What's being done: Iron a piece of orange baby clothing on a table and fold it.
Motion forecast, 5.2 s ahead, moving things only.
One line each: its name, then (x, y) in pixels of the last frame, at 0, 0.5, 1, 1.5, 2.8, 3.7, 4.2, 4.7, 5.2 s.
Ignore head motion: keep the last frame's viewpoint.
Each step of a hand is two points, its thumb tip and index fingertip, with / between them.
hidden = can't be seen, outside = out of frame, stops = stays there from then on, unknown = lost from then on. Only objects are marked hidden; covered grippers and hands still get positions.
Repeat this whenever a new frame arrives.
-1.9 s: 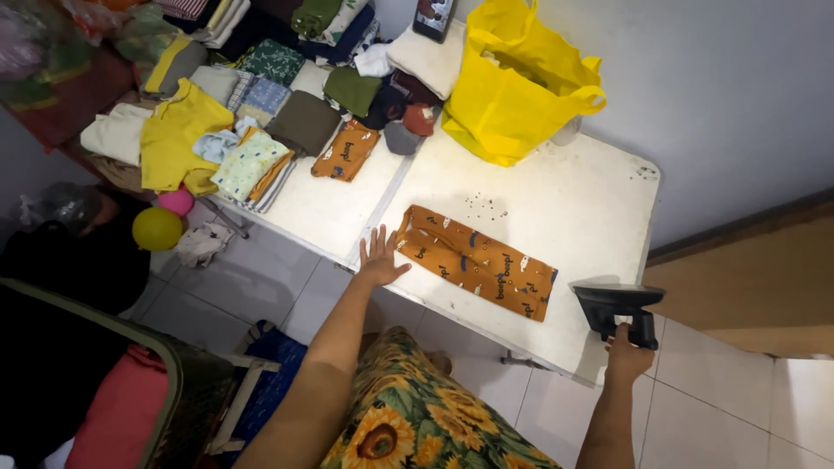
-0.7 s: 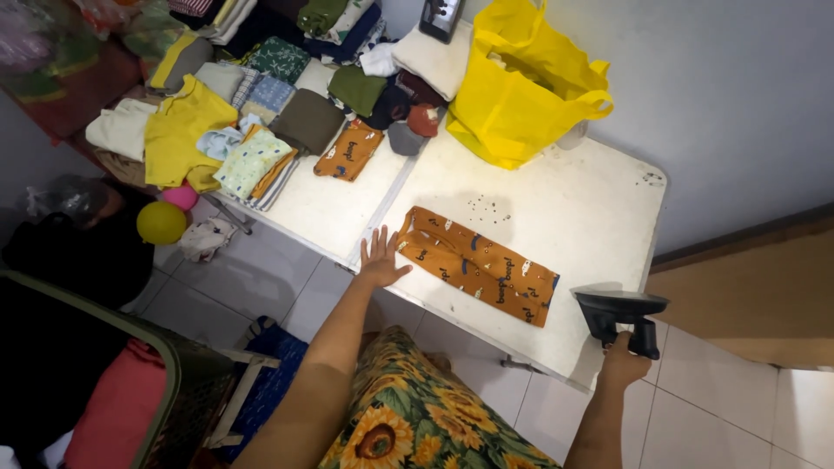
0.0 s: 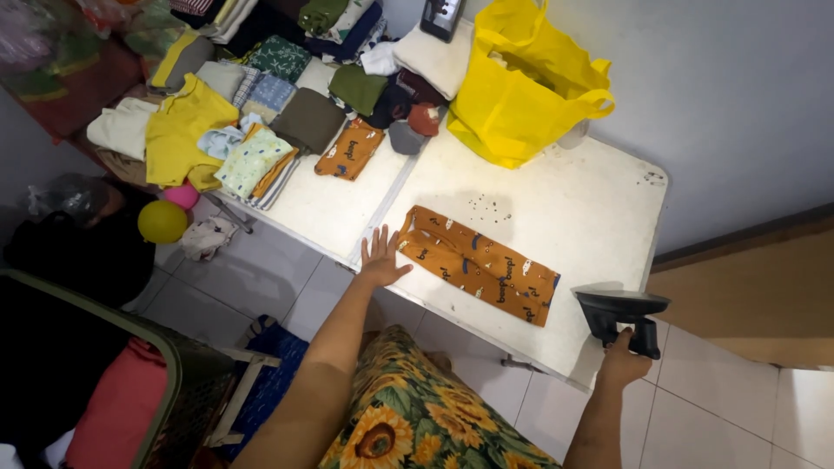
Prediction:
black clothes iron: (622, 317) (622, 318) (623, 317) (624, 318) (628, 308) (527, 243) (475, 257) (466, 260) (474, 261)
left hand: (414, 267)/(396, 229) (414, 268)/(396, 229) (414, 268)/(396, 229) (414, 269)/(396, 229) (417, 269)/(398, 230) (420, 277)/(413, 239) (405, 251)/(412, 231) (422, 251)/(426, 232) (422, 255)/(428, 227)
right hand: (628, 325)/(627, 332) (629, 325)/(630, 330) (630, 325)/(629, 332) (630, 326)/(629, 332) (645, 314)/(647, 318) (533, 224)/(540, 225) (451, 239)/(475, 239) (443, 238)/(471, 242) (448, 239)/(475, 246)

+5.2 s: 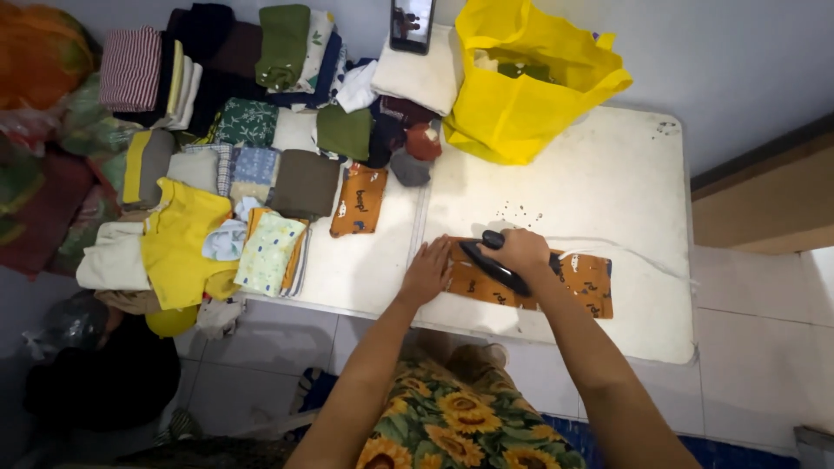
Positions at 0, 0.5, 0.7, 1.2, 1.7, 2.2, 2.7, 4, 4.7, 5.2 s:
black clothes iron: (508, 262) (516, 265) (517, 270) (517, 267) (516, 268) (517, 269) stops
right hand: (476, 249)/(503, 245) (486, 243)/(515, 246) (488, 251)/(517, 251) (489, 246)/(519, 252) (490, 246)/(519, 251) (491, 246)/(520, 251) (490, 246)/(521, 252) (490, 245)/(521, 252) (496, 239)/(525, 250) (496, 247)/(525, 253)

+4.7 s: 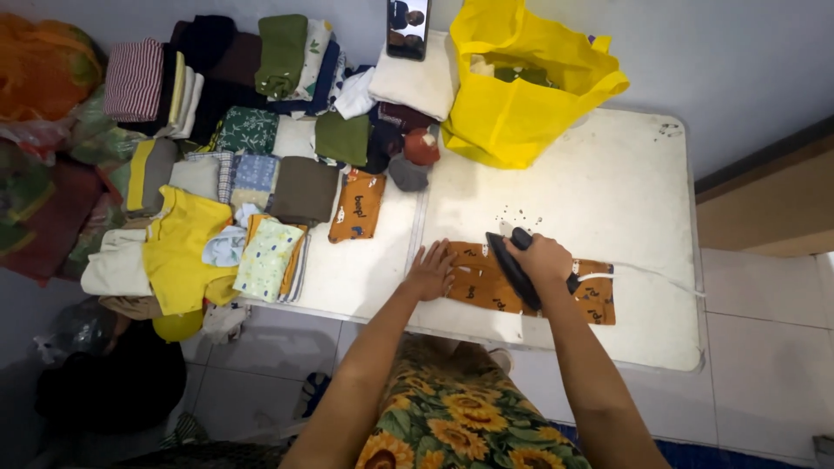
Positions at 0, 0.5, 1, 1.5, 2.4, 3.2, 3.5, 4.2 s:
black clothes iron: (528, 271) (529, 272) (539, 268) (548, 273) (567, 278) (561, 291) stops
left hand: (453, 276)/(454, 250) (453, 276)/(453, 251) (453, 277)/(454, 251) (452, 276)/(453, 251) (451, 280)/(451, 254) (458, 293)/(464, 266) (456, 293)/(462, 269) (449, 295)/(457, 272)
right hand: (502, 240)/(531, 251) (501, 248)/(531, 254) (512, 244)/(542, 250) (520, 256)/(548, 253) (538, 263)/(567, 262) (527, 273)/(552, 273) (535, 259)/(556, 267) (535, 263)/(556, 268)

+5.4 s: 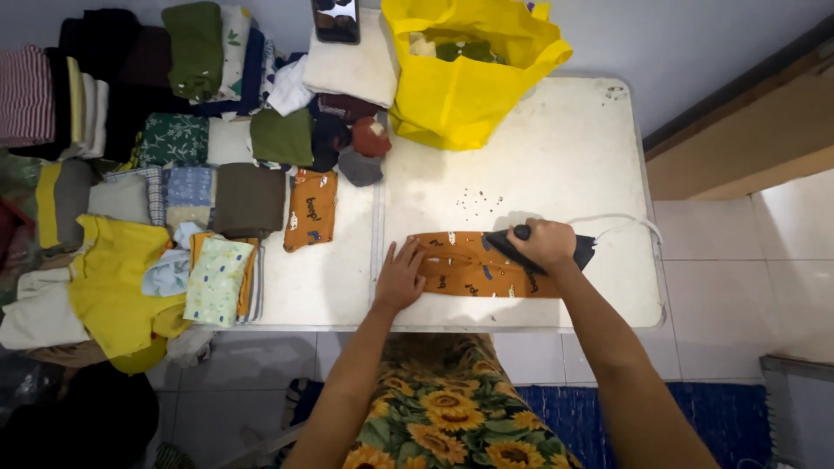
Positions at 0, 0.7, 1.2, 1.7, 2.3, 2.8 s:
black clothes iron: (540, 250) (536, 249) (536, 249) (514, 254) stops
right hand: (512, 225)/(530, 232) (505, 229)/(523, 230) (503, 231)/(523, 232) (478, 238)/(501, 241) (478, 237)/(498, 238) (480, 237)/(497, 233)

